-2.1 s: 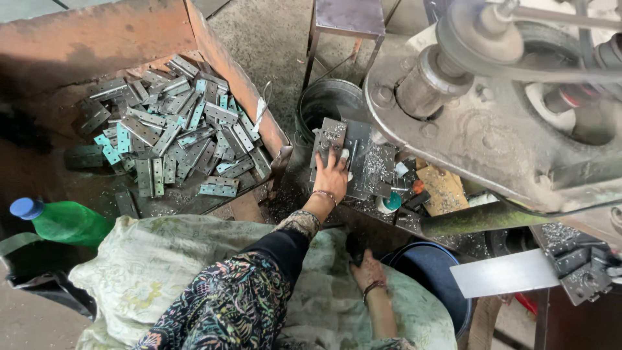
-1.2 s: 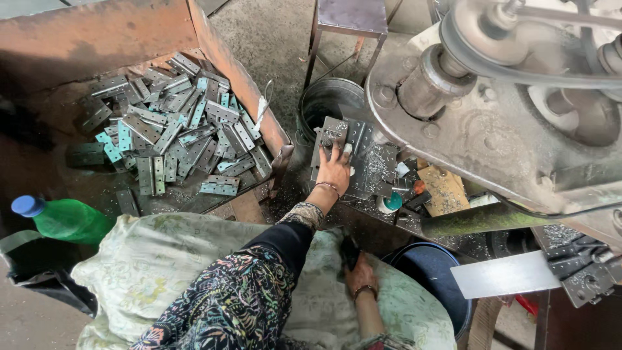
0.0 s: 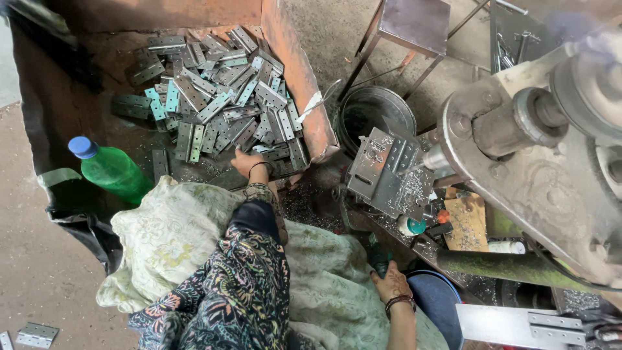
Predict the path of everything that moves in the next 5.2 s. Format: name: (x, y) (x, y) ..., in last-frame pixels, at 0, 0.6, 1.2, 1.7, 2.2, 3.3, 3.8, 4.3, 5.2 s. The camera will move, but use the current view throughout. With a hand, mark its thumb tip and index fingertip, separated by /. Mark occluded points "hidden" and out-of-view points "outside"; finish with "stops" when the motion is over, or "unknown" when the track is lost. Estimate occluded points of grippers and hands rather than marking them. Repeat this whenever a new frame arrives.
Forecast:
steel hinge: (299, 174) (381, 187) (384, 179) (388, 173) (389, 165) (395, 154) (379, 197) (397, 202) (383, 174)
black drill press lever handle: (380, 259) (366, 253) (362, 256) (365, 257) (367, 257) (354, 261) (366, 250) (364, 252) (362, 256)
left hand: (244, 149)/(234, 144) (366, 209)/(389, 205) (367, 196)/(367, 185) (369, 190)/(372, 179) (373, 181)/(372, 173) (380, 166)/(382, 156) (358, 216)/(359, 208) (377, 193)/(384, 186) (368, 196)/(367, 186)
right hand: (372, 273)/(389, 267) (360, 266)/(377, 262) (354, 273)/(371, 266) (356, 274)/(372, 268) (359, 274)/(375, 270) (349, 271)/(371, 261) (358, 264)/(375, 257) (397, 222)/(409, 216) (355, 274)/(375, 255)

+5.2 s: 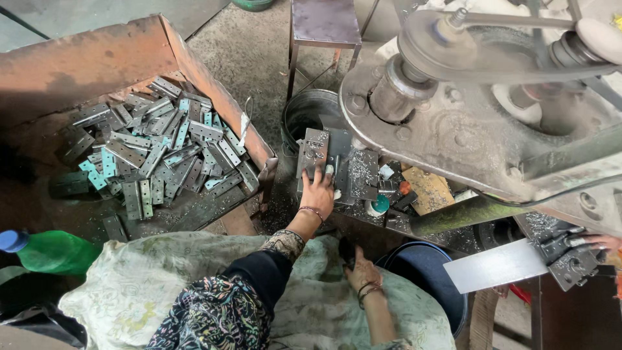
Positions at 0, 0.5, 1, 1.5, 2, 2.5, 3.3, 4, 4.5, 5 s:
steel hinge: (336, 168) (339, 164) (338, 166) (339, 161) (339, 153) (339, 147) (341, 146) (338, 143) stops
steel hinge: (226, 184) (226, 184) (226, 184) (226, 184) (226, 184) (226, 184) (226, 184) (220, 185) (231, 185) (287, 146)
black drill press lever handle: (347, 251) (348, 250) (351, 245) (346, 255) (341, 257) (346, 256) (344, 255) (366, 250) (367, 250) (353, 245)
left hand: (331, 193)/(328, 184) (331, 185)/(331, 173) (333, 186)/(328, 178) (333, 183)/(332, 171) (329, 185)/(329, 170) (332, 178)/(332, 166) (333, 178)/(334, 162) (234, 186)/(213, 179) (227, 176)/(198, 185) (295, 172)/(299, 157)
right hand: (345, 270)/(360, 246) (346, 268)/(357, 243) (351, 263)/(361, 239) (348, 274)/(360, 247) (341, 274)/(353, 249) (342, 272)/(356, 250) (344, 270)/(356, 248) (365, 265)/(376, 240) (366, 266)/(375, 242) (351, 261)/(363, 239)

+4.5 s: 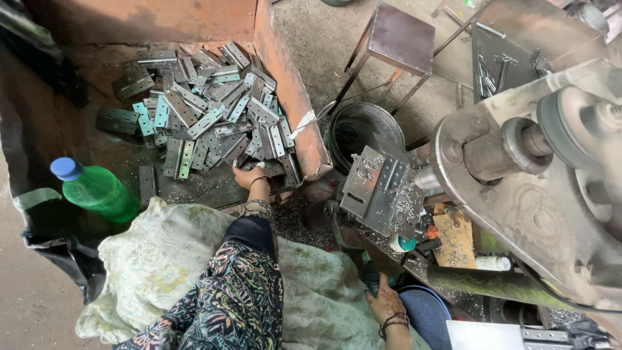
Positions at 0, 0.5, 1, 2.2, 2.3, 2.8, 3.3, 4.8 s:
steel hinge: (266, 170) (344, 157) (369, 199) (373, 189) (375, 188) (375, 182) (381, 175) (373, 211)
black drill press lever handle: (371, 277) (360, 268) (355, 265) (343, 274) (348, 271) (342, 275) (348, 276) (360, 264)
left hand: (262, 159)/(232, 158) (338, 182)/(350, 170) (357, 221)/(364, 210) (364, 211)/(369, 200) (363, 208)/(367, 195) (358, 202)/(361, 191) (368, 192)/(369, 181) (353, 222)/(354, 215)
right hand: (367, 292)/(382, 272) (353, 283)/(371, 264) (350, 281)/(366, 264) (338, 287)/(358, 267) (343, 286)/(363, 266) (336, 290)/(354, 273) (344, 288)/(364, 267) (353, 280)/(371, 263)

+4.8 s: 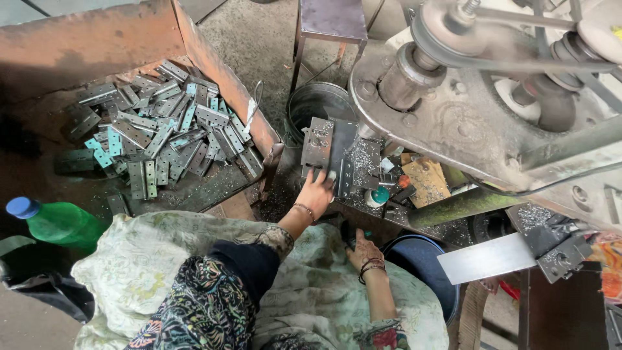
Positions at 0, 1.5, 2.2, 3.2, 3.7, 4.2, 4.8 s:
steel hinge: (343, 179) (340, 159) (342, 151) (344, 138) (342, 131) stops
black drill press lever handle: (349, 233) (345, 243) (341, 249) (351, 241) (352, 245) (365, 241) (361, 243)
left hand: (329, 195)/(328, 189) (332, 184)/(330, 174) (332, 173)/(333, 165) (335, 169)/(333, 162) (325, 161)/(327, 141) (235, 154)/(214, 156) (229, 150)/(211, 151)
right hand: (346, 249)/(359, 229) (343, 259)/(356, 236) (339, 264)/(353, 239) (348, 260)/(357, 241) (347, 258)/(361, 235) (367, 257)/(374, 231) (362, 256)/(369, 230)

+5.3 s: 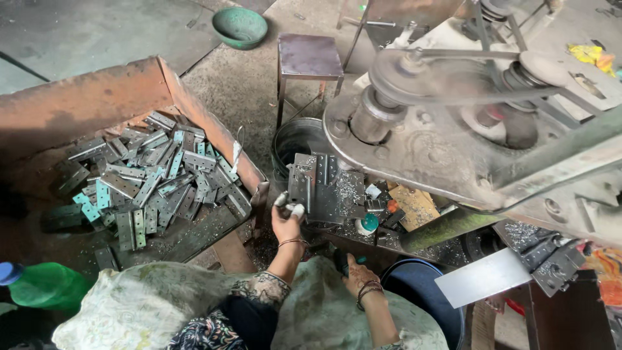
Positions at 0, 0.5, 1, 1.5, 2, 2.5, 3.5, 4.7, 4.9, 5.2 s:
steel hinge: (304, 192) (324, 199) (327, 194) (328, 190) (328, 185) (329, 181) (330, 179) (331, 211) (331, 213) (344, 216)
black drill press lever handle: (341, 262) (341, 262) (341, 275) (341, 281) (347, 271) (348, 268) (343, 282) (345, 265) (346, 262) hidden
left hand: (300, 208)/(286, 196) (319, 218)/(319, 211) (324, 217)/(322, 211) (326, 220)/(323, 215) (327, 210)/(324, 206) (328, 209)/(324, 204) (327, 198)/(323, 194) (322, 234)/(322, 221) (324, 233)/(326, 222) (327, 214)/(332, 207)
right hand: (344, 279)/(351, 253) (343, 279)/(350, 253) (340, 293)/(350, 272) (339, 292)/(353, 266) (347, 291)/(356, 270) (351, 287)/(360, 262) (342, 299)/(353, 272) (344, 282)/(355, 260) (345, 274)/(355, 251) (356, 234)/(367, 217)

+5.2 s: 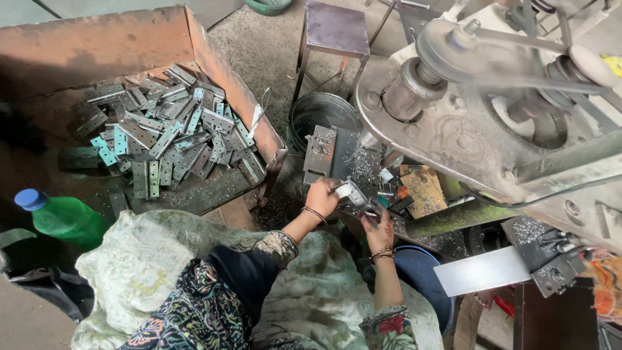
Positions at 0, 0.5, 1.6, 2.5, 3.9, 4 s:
steel hinge: (355, 195) (341, 182) (343, 160) (343, 156) (349, 148) (349, 148)
black drill press lever handle: hidden hidden (338, 258) (349, 247) (360, 248) (361, 247)
left hand: (338, 191)/(344, 185) (325, 189)/(327, 173) (335, 184)/(334, 173) (337, 181)/(333, 172) (258, 142)/(244, 127) (223, 155)/(200, 150)
right hand: (363, 215)/(376, 200) (340, 211)/(346, 191) (336, 270)/(351, 247) (349, 265)/(360, 242) (359, 262)/(368, 236) (362, 261)/(371, 236)

